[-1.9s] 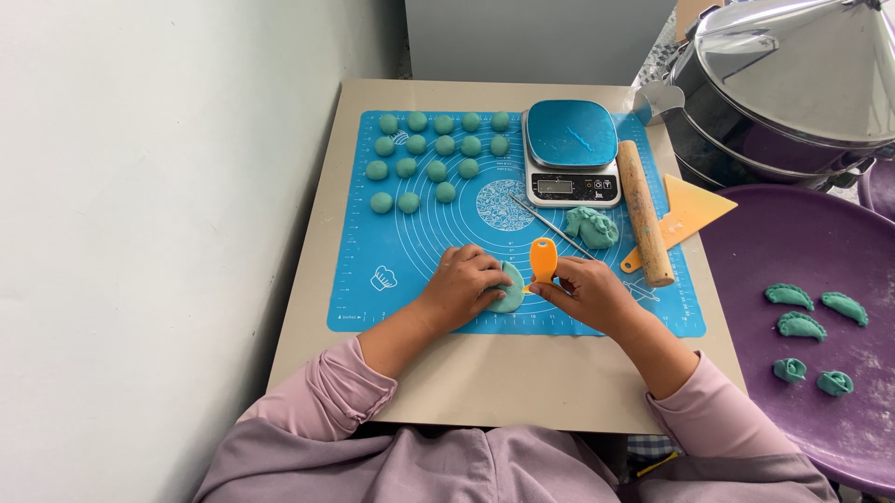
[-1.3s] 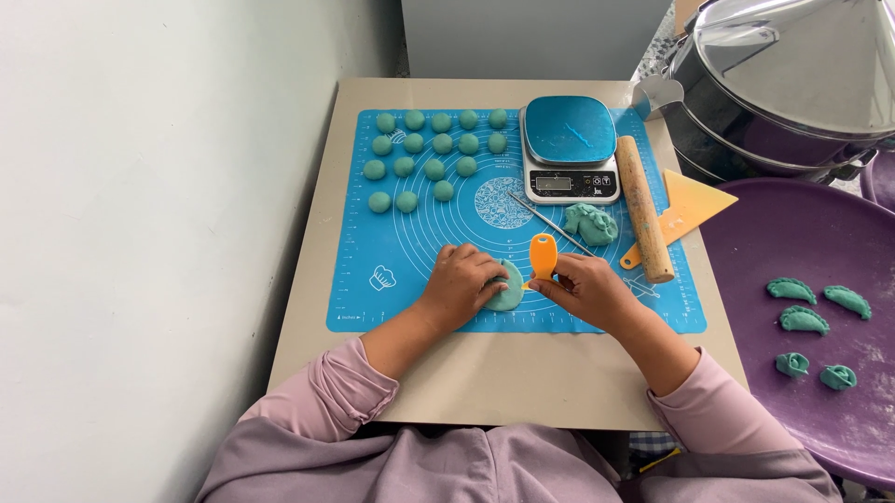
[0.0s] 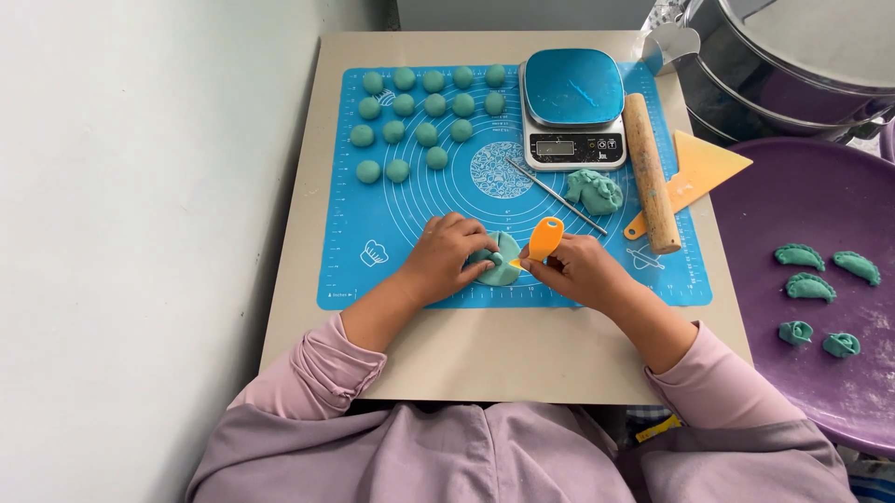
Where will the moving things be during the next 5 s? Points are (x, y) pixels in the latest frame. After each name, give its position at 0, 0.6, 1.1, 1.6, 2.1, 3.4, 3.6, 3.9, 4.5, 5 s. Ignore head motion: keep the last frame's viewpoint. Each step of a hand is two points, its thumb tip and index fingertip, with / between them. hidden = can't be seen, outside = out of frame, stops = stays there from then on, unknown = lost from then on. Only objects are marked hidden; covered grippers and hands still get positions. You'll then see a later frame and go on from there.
small orange plastic scraper: (540, 247) (530, 244) (530, 248) (538, 249) (554, 238) (482, 237) (485, 238) (487, 231) (486, 238) (477, 233)
left hand: (489, 262)/(494, 249) (494, 259)/(496, 249) (497, 265)/(497, 249) (496, 267)/(497, 248) (503, 270)/(506, 240) (466, 250)/(474, 248) (471, 250)/(475, 247) (475, 250)/(480, 244) (467, 248)/(474, 244) (457, 249)/(466, 241)
right hand: (523, 266)/(531, 265) (512, 257)/(524, 260) (519, 263)/(527, 264) (527, 269)/(534, 267) (532, 257)/(537, 256) (540, 229)/(545, 211) (539, 228)/(542, 213) (535, 231)/(535, 220) (532, 234)/(531, 228) (531, 237)/(528, 230)

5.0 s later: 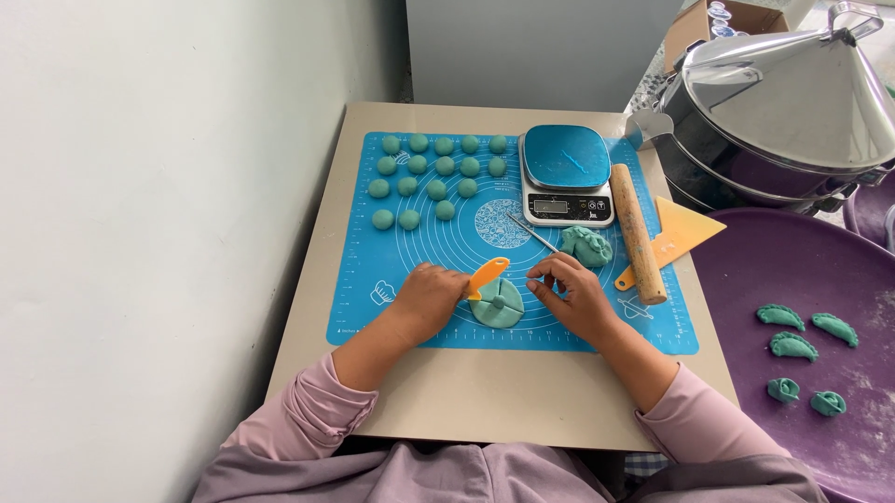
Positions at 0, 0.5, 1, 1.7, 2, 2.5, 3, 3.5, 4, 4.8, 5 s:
small orange plastic scraper: (481, 278) (468, 275) (528, 300) (512, 274) (503, 281) (505, 304) (508, 339) (567, 271) (576, 274) (592, 279) (592, 279)
left hand: (462, 292)/(471, 285) (443, 293)/(457, 283) (495, 309)/(507, 299) (478, 299)/(482, 291) (480, 301)/(484, 295) (481, 299)/(480, 294) (476, 288)/(474, 273) (484, 288)/(484, 280) (493, 289)/(492, 282) (483, 292)/(492, 280) (483, 292)/(488, 286)
right hand: (531, 282)/(528, 276) (531, 284)/(527, 279) (520, 319)/(529, 275) (523, 318)/(541, 256) (517, 317)/(531, 259) (501, 319)/(502, 264) (494, 345)/(488, 293) (557, 280)/(563, 234) (527, 272)/(522, 251) (497, 284)/(500, 282) (499, 283)/(502, 279)

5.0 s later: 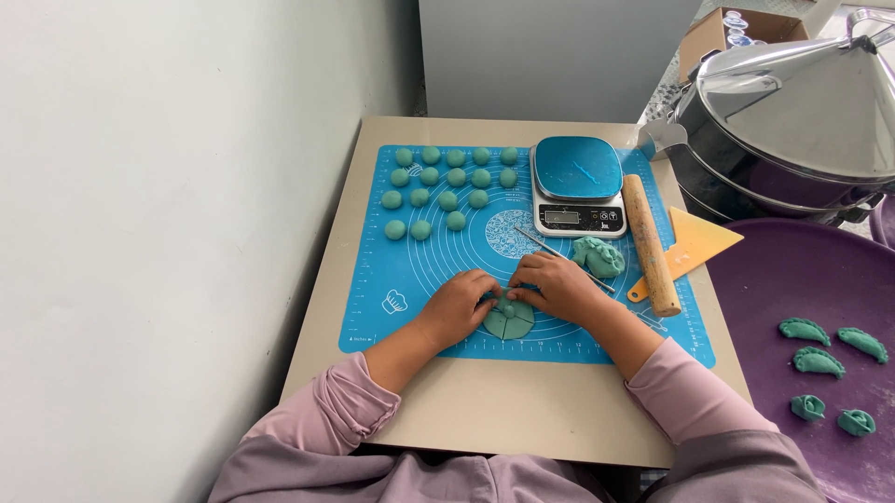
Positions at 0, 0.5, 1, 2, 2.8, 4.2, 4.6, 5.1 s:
left hand: (492, 300)/(498, 294) (495, 301)/(501, 295) (498, 304)/(502, 297) (514, 298)/(516, 297) (511, 314)/(504, 309) (509, 314)/(519, 307) (514, 318)/(518, 307) (515, 295)/(518, 287)
right hand: (508, 291)/(512, 288) (508, 286)/(516, 284) (521, 299)/(525, 292) (527, 305)/(525, 295) (524, 299)/(523, 300) stops

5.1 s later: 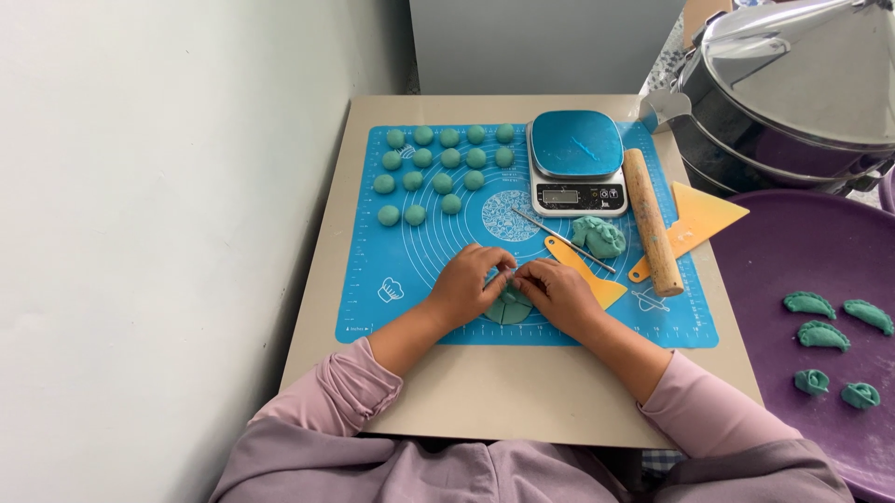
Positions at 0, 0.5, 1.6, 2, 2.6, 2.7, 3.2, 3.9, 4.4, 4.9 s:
left hand: (513, 280)/(516, 272) (516, 282)/(523, 277) (512, 280)/(516, 277) (516, 278)/(515, 279) (517, 280)/(515, 282) (517, 280)/(515, 282) (508, 287)/(515, 274) (499, 298)/(513, 272) stops
right hand: (519, 278)/(515, 280) (524, 278)/(524, 270) (524, 290)/(522, 290) (522, 287)/(524, 293) (522, 291)/(527, 295) (522, 291)/(527, 294) (523, 293)/(523, 291) (530, 299)/(521, 282) (528, 306)/(518, 281) (519, 306)/(514, 273)

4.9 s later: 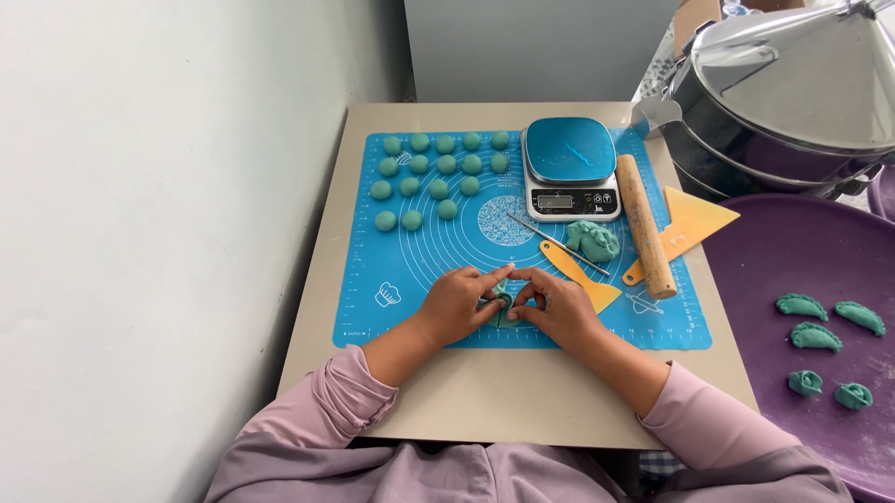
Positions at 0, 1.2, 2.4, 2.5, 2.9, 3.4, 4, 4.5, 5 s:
left hand: (500, 301)/(511, 266) (490, 301)/(498, 278) (492, 308)/(494, 305) (494, 308)/(495, 307) (503, 317)/(501, 309) (526, 342)/(500, 323) (526, 351)/(500, 317) (528, 362)/(516, 315) (502, 320)/(495, 297)
right hand: (514, 309)/(509, 277) (504, 305)/(505, 288) (507, 295)/(506, 291) (507, 295)/(507, 292) (511, 293)/(508, 289) (509, 293)/(506, 288) (505, 294)/(504, 287) (504, 291)/(505, 286) (519, 270)/(522, 278)

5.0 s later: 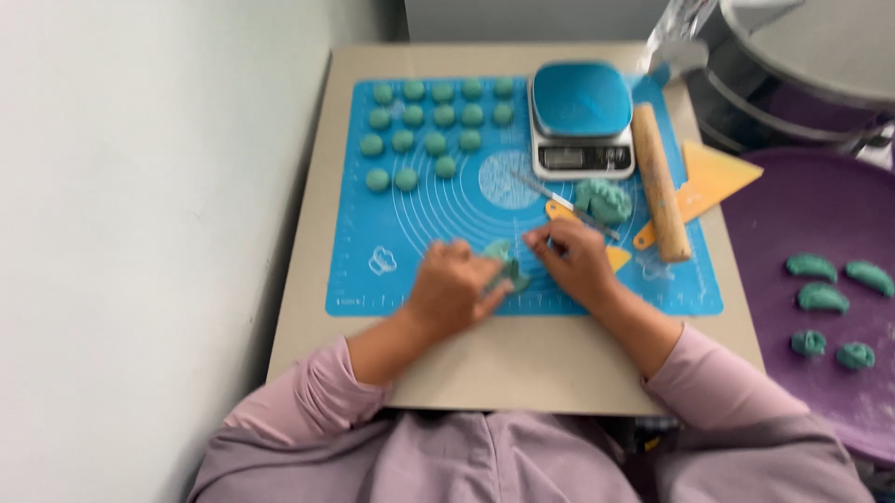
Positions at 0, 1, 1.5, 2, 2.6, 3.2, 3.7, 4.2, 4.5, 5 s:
left hand: (506, 290)/(497, 265) (495, 274)/(498, 259) (494, 278)/(492, 274) (483, 268)/(477, 267) (485, 256)/(485, 246) (499, 252)/(502, 252) (493, 250)/(494, 246) (492, 262)/(495, 248) (467, 250)/(468, 239) (483, 276)/(479, 265)
right hand: (524, 237)/(527, 244) (512, 262)/(512, 261) (522, 290)/(522, 280) (523, 287)/(520, 283) (527, 272)/(522, 275) (517, 252)/(511, 246) (520, 249)/(516, 241) (538, 243)/(525, 242) (579, 218)/(584, 212) (525, 276)/(534, 266)

